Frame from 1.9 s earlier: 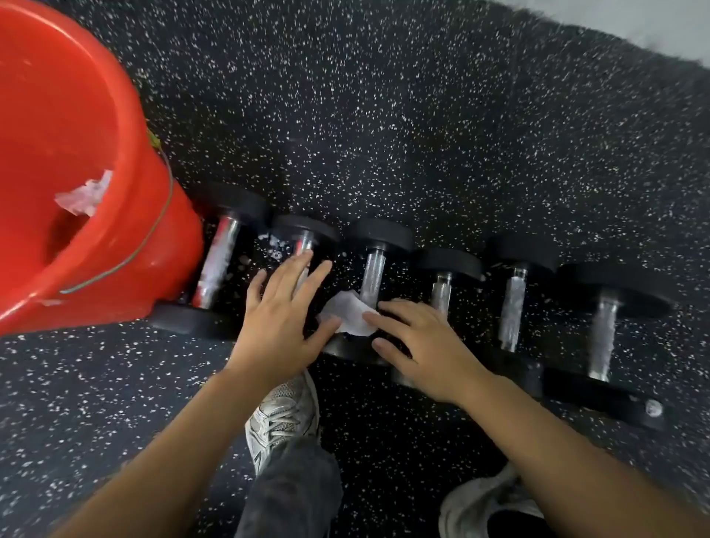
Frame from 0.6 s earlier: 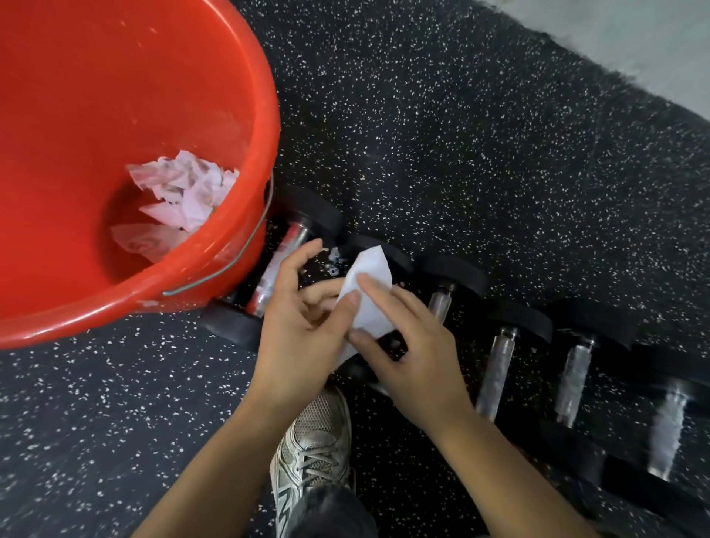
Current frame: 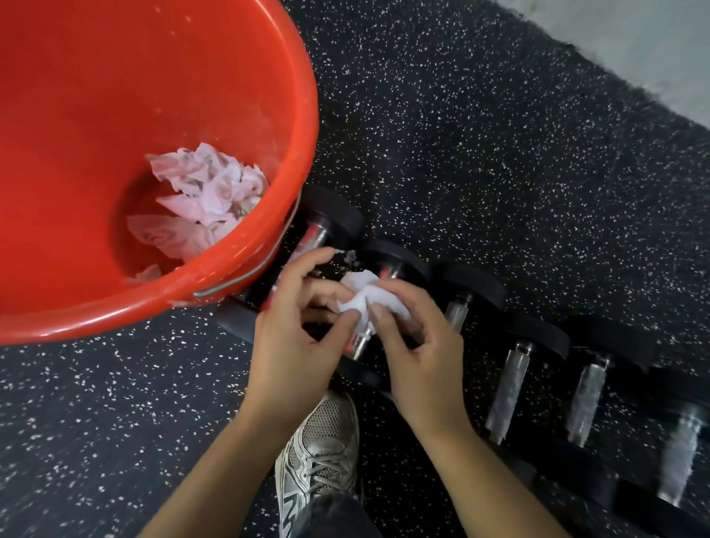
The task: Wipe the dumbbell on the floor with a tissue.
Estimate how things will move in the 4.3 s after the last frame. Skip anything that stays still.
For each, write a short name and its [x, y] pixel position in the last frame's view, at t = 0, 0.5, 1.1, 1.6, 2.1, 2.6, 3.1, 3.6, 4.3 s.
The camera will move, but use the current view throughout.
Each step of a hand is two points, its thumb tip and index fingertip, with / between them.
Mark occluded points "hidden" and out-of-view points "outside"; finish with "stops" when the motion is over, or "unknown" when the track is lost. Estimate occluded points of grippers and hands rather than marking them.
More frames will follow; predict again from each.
white tissue: [367, 297] [330, 276] [279, 294] [293, 285] [298, 268] [306, 258] [311, 249] [336, 262] [362, 341]
left hand: [356, 317]/[333, 254] [296, 327]/[275, 269] [280, 333]/[243, 281] [279, 331]/[253, 279] [279, 332]/[271, 288] [278, 331]/[267, 286] [279, 332]/[260, 287] [288, 337]/[276, 282] [370, 376]/[341, 300]
right hand: [379, 308]/[376, 285] [338, 284]/[330, 261] [279, 308]/[263, 297] [292, 289]/[277, 272] [299, 276]/[285, 255] [304, 259]/[293, 237] [310, 250]/[301, 230] [337, 263]/[327, 241] [373, 345]/[344, 323]

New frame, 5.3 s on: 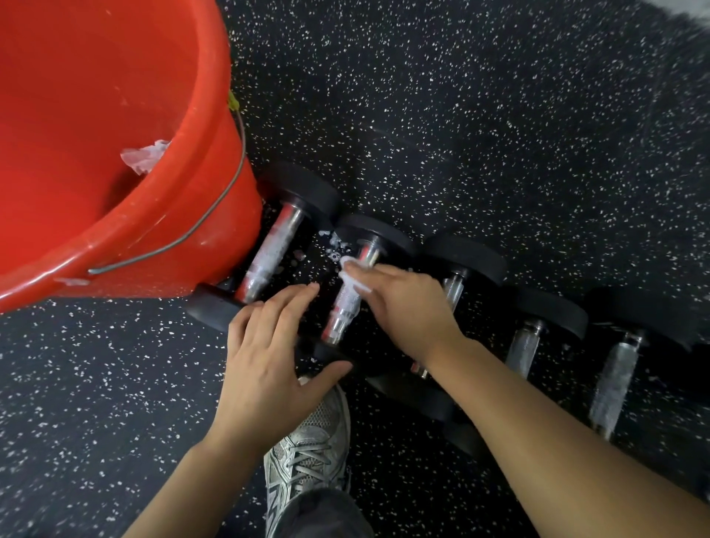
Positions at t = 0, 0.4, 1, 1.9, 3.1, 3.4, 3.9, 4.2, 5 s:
white tissue: [354, 274] [360, 258] [361, 263] [355, 265] [447, 308] [425, 342] [441, 299] [440, 312] [429, 341]
left hand: [347, 361]/[313, 287] [340, 350]/[303, 274] [345, 354]/[301, 274] [349, 355]/[310, 281] [427, 398]/[392, 307] stops
right hand: [360, 284]/[343, 257] [365, 273]/[350, 244] [370, 276]/[353, 249] [362, 281]/[347, 253] [457, 342]/[433, 310] [441, 367]/[409, 339] [456, 307]/[442, 277] [456, 326]/[438, 293] [448, 359]/[419, 326]

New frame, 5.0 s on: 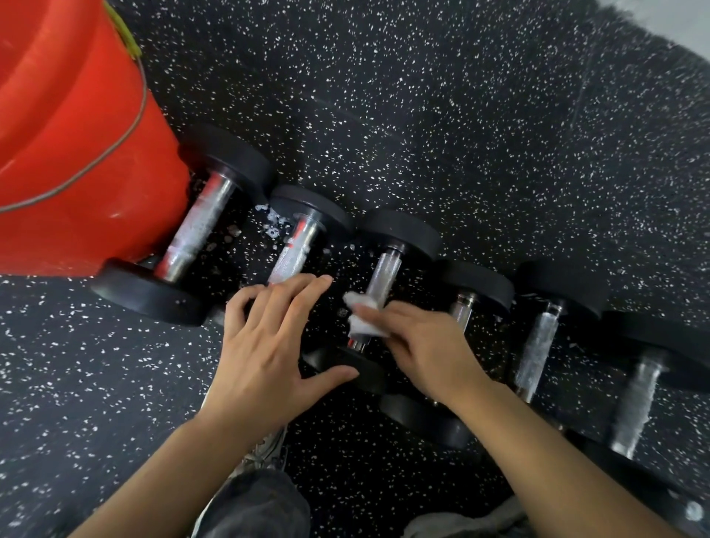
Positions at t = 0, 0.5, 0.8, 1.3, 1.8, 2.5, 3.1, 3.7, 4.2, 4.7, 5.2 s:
white tissue: [363, 314] [368, 298] [391, 276] [383, 283] [376, 308] [474, 340] [467, 345] [473, 326] [459, 352] [452, 366] [440, 393]
left hand: [356, 370]/[321, 280] [354, 369]/[320, 280] [355, 369]/[321, 282] [353, 370]/[321, 281] [354, 368]/[319, 281] [415, 386]/[390, 294] [459, 427]/[437, 326] [456, 426]/[442, 327] [458, 427]/[438, 324] [465, 432]/[433, 321] [465, 431]/[432, 322]
right hand: [382, 332]/[353, 300] [384, 315]/[362, 282] [407, 295]/[397, 257] [402, 303]/[387, 265] [397, 325]/[378, 288] [483, 360]/[475, 328] [463, 346]/[473, 329] [483, 332]/[481, 306] [467, 364]/[455, 335] [450, 387]/[428, 363] [452, 397]/[431, 374]

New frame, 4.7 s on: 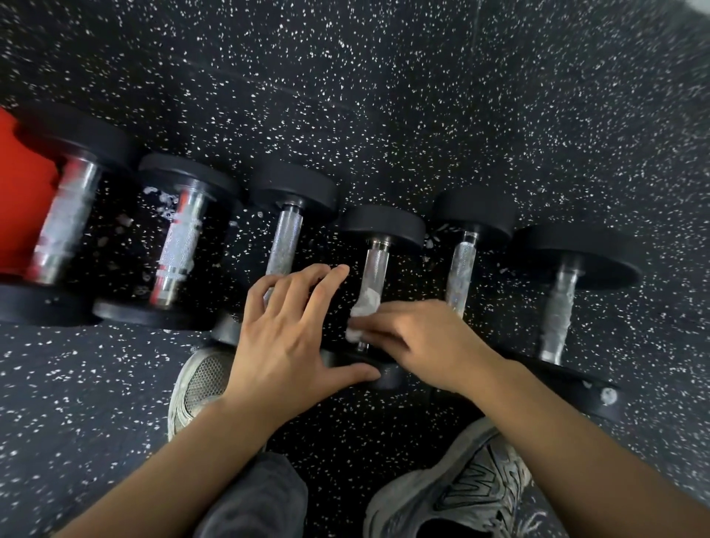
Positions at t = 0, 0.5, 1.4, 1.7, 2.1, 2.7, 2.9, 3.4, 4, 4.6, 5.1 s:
white tissue: [364, 310] [357, 339] [355, 295] [371, 279] [357, 326] [476, 253] [467, 264] [469, 253] [463, 265] [476, 262] [493, 254]
left hand: [379, 369]/[335, 269] [379, 369]/[335, 270] [377, 368]/[334, 270] [375, 367]/[334, 266] [371, 368]/[333, 264] [456, 366]/[437, 259] [457, 369]/[433, 267] [465, 371]/[430, 266] [475, 358]/[440, 264] [560, 347]/[501, 241] [508, 348]/[455, 260]
right hand: [360, 330]/[344, 313] [367, 340]/[349, 323] [358, 293]/[349, 281] [379, 278]/[369, 262] [361, 323]/[349, 311] [486, 245]/[474, 233] [475, 255]/[460, 247] [477, 248]/[464, 238] [466, 261]/[454, 257] [492, 264]/[470, 247] [501, 251]/[486, 237]

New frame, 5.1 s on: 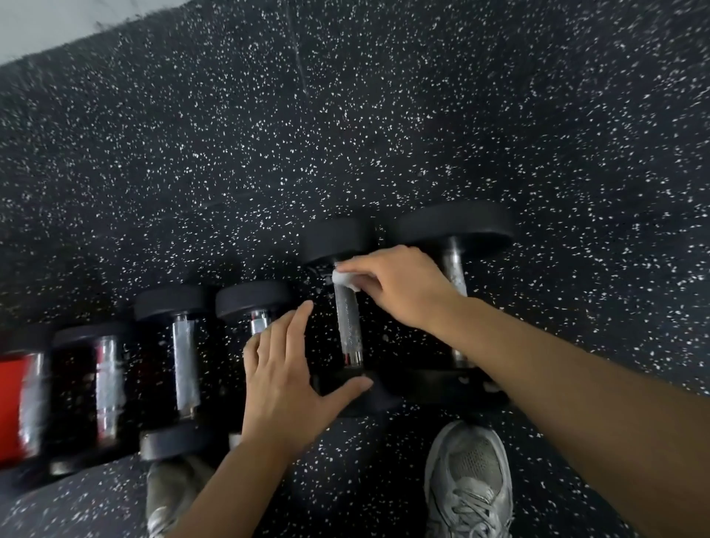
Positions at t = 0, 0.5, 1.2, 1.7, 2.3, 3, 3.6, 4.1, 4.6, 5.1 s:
white tissue: [345, 280] [339, 302] [477, 273] [470, 314] [504, 277] [522, 277] [559, 317] [504, 298] [479, 277] [453, 276]
large black dumbbell with chrome handle: [456, 300] [456, 300] [456, 300] [464, 305] [501, 302] [540, 298] [550, 295] [510, 299] [477, 305] [462, 306]
left hand: [368, 374]/[308, 303] [368, 374]/[309, 305] [431, 394]/[362, 298] [462, 390]/[391, 293] [518, 376]/[449, 284] [570, 374]/[491, 289] [597, 383]/[511, 286] [525, 369]/[455, 283] [528, 382]/[447, 266] [473, 380]/[397, 275]
right hand: [345, 275]/[334, 266] [342, 291]/[325, 284] [496, 268]/[475, 249] [476, 308]/[453, 293] [516, 271]/[497, 257] [524, 275]/[510, 264] [571, 317]/[547, 307] [514, 300]/[501, 285] [492, 280]/[480, 266] [464, 276]/[449, 261]

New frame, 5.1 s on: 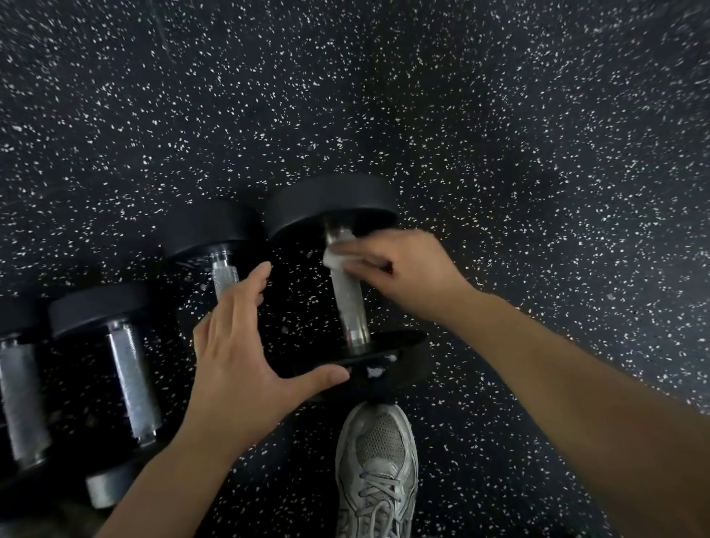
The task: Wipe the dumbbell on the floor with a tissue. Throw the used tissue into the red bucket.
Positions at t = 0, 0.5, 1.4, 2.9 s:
white tissue: [337, 258] [337, 260] [336, 297] hidden
large black dumbbell with chrome handle: [347, 289] [352, 290] [325, 283] [325, 283]
left hand: [348, 371]/[271, 263] [369, 368]/[297, 256] [346, 386]/[273, 258] unknown
right hand: [347, 257]/[333, 242] [340, 258]/[326, 246] [344, 296]/[325, 288] unknown

